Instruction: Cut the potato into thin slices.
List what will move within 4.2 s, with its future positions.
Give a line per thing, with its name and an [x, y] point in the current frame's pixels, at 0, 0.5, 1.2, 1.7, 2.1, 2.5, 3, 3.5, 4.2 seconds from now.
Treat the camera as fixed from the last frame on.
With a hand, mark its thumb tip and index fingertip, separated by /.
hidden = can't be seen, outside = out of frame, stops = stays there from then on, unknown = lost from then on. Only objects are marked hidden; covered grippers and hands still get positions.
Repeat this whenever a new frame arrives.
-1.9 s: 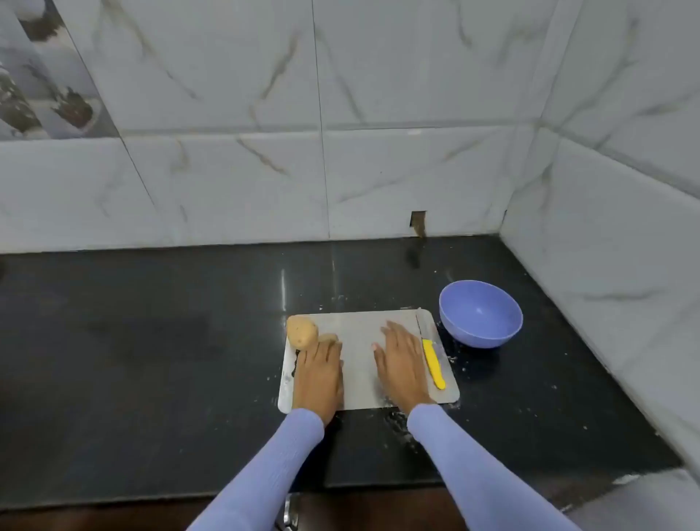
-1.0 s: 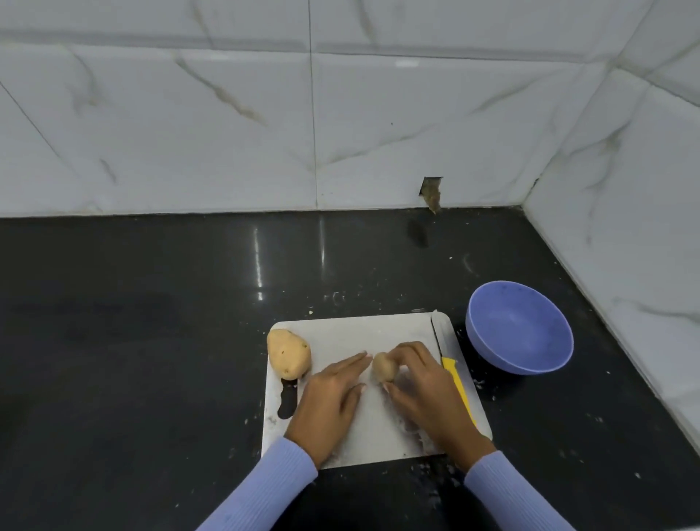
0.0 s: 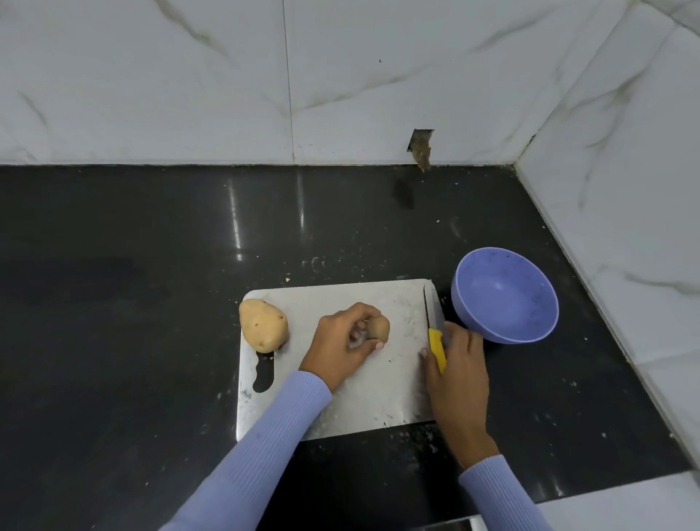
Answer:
small brown potato: [377, 328] [359, 339] stops
yellow-handled knife: [434, 333] [404, 328] [389, 341] [386, 347] [385, 348] [384, 351] [376, 349] [394, 379] [382, 349]
left hand: [380, 341]/[379, 316] [361, 352]/[363, 328] [374, 353]/[363, 333] [375, 352]/[366, 335] [375, 347]/[368, 326] [373, 343]/[364, 324] stops
right hand: [425, 351]/[442, 329] [411, 336]/[408, 340] [392, 357]/[385, 359] [393, 364]/[384, 369] [389, 367]/[383, 378] [382, 369]/[385, 381] [380, 361]/[383, 370] [397, 393]/[405, 411] [385, 362]/[387, 382]

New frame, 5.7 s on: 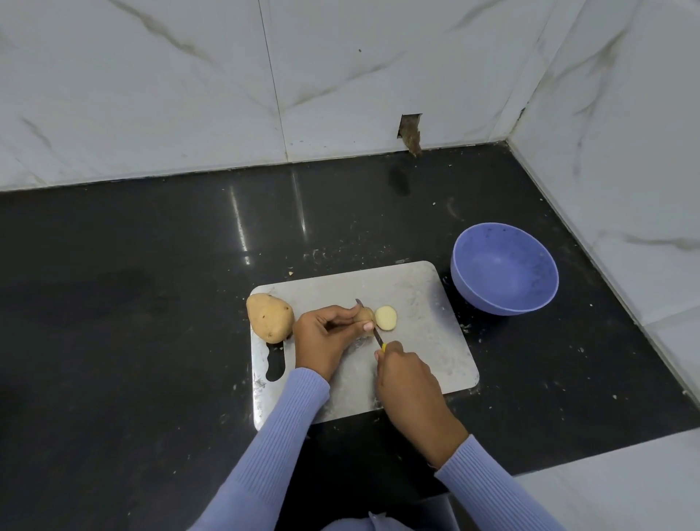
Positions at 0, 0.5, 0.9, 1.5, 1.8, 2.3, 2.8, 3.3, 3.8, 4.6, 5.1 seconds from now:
yellow-handled knife: [378, 338] [392, 364] [402, 351] [396, 320] [393, 306] [392, 319] [390, 333] [391, 335] [386, 337] [402, 344] [418, 356]
right hand: [379, 344]/[385, 352] [395, 378]/[400, 383] [400, 360]/[407, 387] [376, 335]/[387, 339] [379, 323]/[384, 324] [393, 330]/[389, 341] [392, 345]/[392, 361] [390, 348]/[391, 363] [383, 347]/[388, 354] [403, 353]/[405, 376] [422, 367]/[428, 391]

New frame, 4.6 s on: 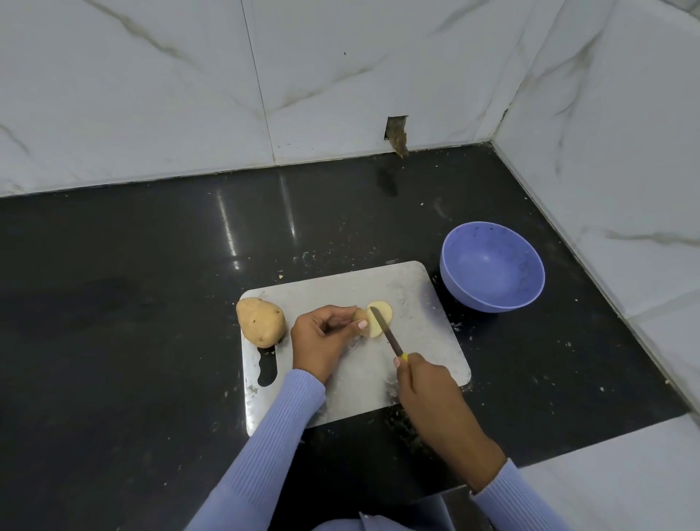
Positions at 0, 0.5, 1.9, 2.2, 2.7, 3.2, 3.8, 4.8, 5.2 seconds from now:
yellow-handled knife: [394, 343] [410, 354] [384, 334] [376, 336] [374, 332] [368, 328] [369, 333] [381, 360] [395, 363]
right hand: [395, 352]/[398, 375] [414, 365]/[420, 389] [383, 340]/[389, 368] [375, 344]/[379, 365] [372, 339]/[378, 355] [367, 336]/[373, 351] [367, 338]/[374, 354] [381, 372]/[389, 379] [397, 373]/[404, 382]

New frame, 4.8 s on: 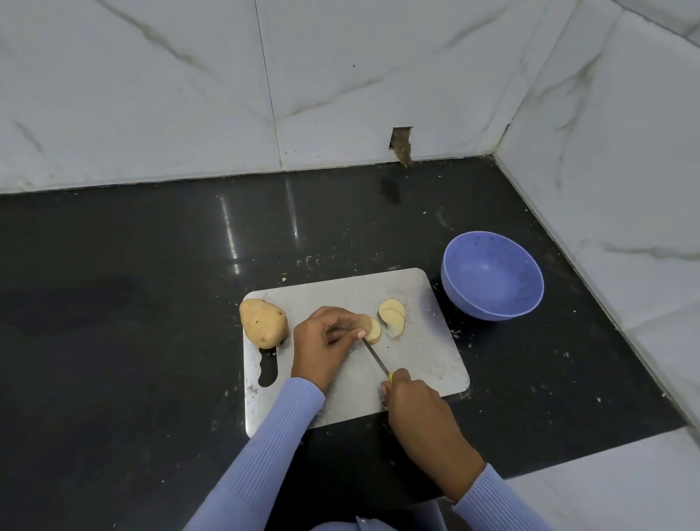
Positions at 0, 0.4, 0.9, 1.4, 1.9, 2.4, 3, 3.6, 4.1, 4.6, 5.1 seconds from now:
yellow-handled knife: [382, 365] [395, 368] [411, 347] [400, 336] [380, 334] [378, 336] [378, 331] [381, 335] [374, 334] [369, 332] [371, 342]
right hand: [381, 376]/[389, 384] [397, 378]/[404, 388] [409, 357]/[418, 384] [398, 347]/[406, 372] [378, 345]/[387, 370] [378, 345]/[383, 368] [376, 338]/[381, 347] [379, 343]/[383, 357] [370, 339]/[377, 356] [367, 339]/[374, 351] [368, 347]/[374, 360]

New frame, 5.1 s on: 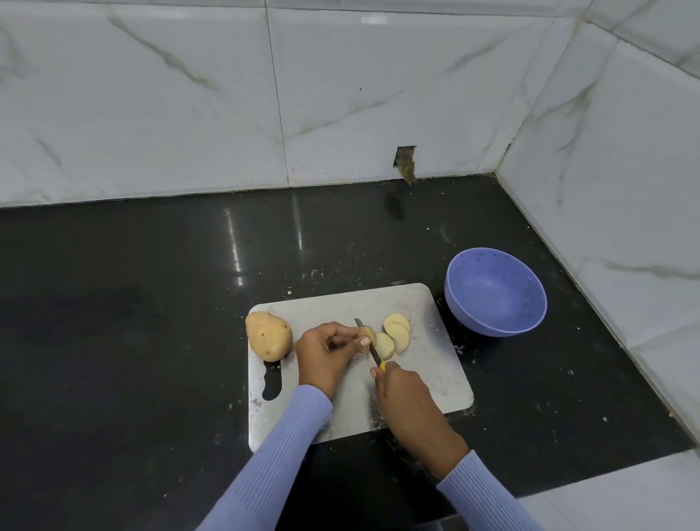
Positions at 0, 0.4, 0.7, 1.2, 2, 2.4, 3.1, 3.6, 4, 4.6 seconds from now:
small brown potato: [365, 337] [368, 335] [368, 335] [354, 355] [349, 355] [349, 355] [346, 358] stops
yellow-handled knife: [375, 356] [376, 358] [389, 377] [402, 376] [374, 376] [380, 384] [369, 378] [377, 393] [377, 387] [387, 403]
left hand: [368, 341]/[363, 332] [370, 346]/[364, 323] [370, 340]/[365, 324] [349, 354]/[352, 349] [345, 364]/[347, 359] [344, 365]/[346, 359] [341, 366]/[341, 366] stops
right hand: [371, 362]/[378, 375] [371, 360]/[378, 380] [388, 385]/[396, 406] [402, 387]/[409, 417] [373, 387]/[381, 399] [381, 395]/[391, 412] [367, 387]/[375, 405] [378, 404]/[389, 417] [377, 399]/[386, 419] [390, 412]/[402, 432]

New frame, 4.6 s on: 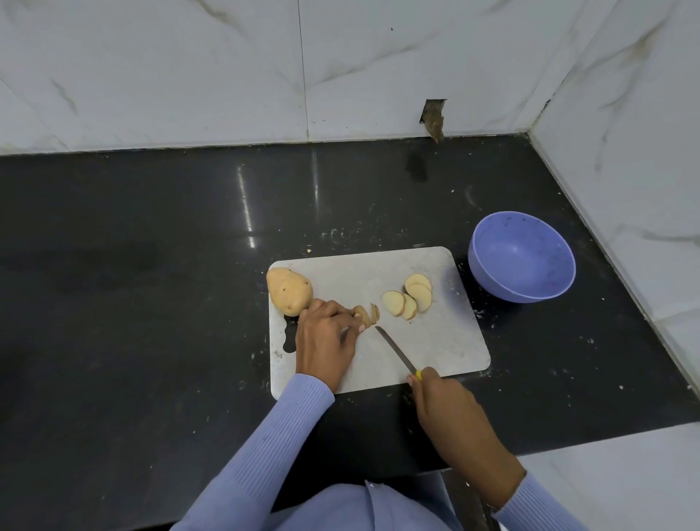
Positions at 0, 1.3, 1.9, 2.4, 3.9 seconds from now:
yellow-handled knife: [406, 360] [390, 339] [400, 363] [378, 335] [392, 357]
right hand: [409, 369]/[420, 388] [387, 348]/[394, 366] [405, 373]/[413, 388] [377, 342]/[383, 353] [394, 367]/[405, 377]

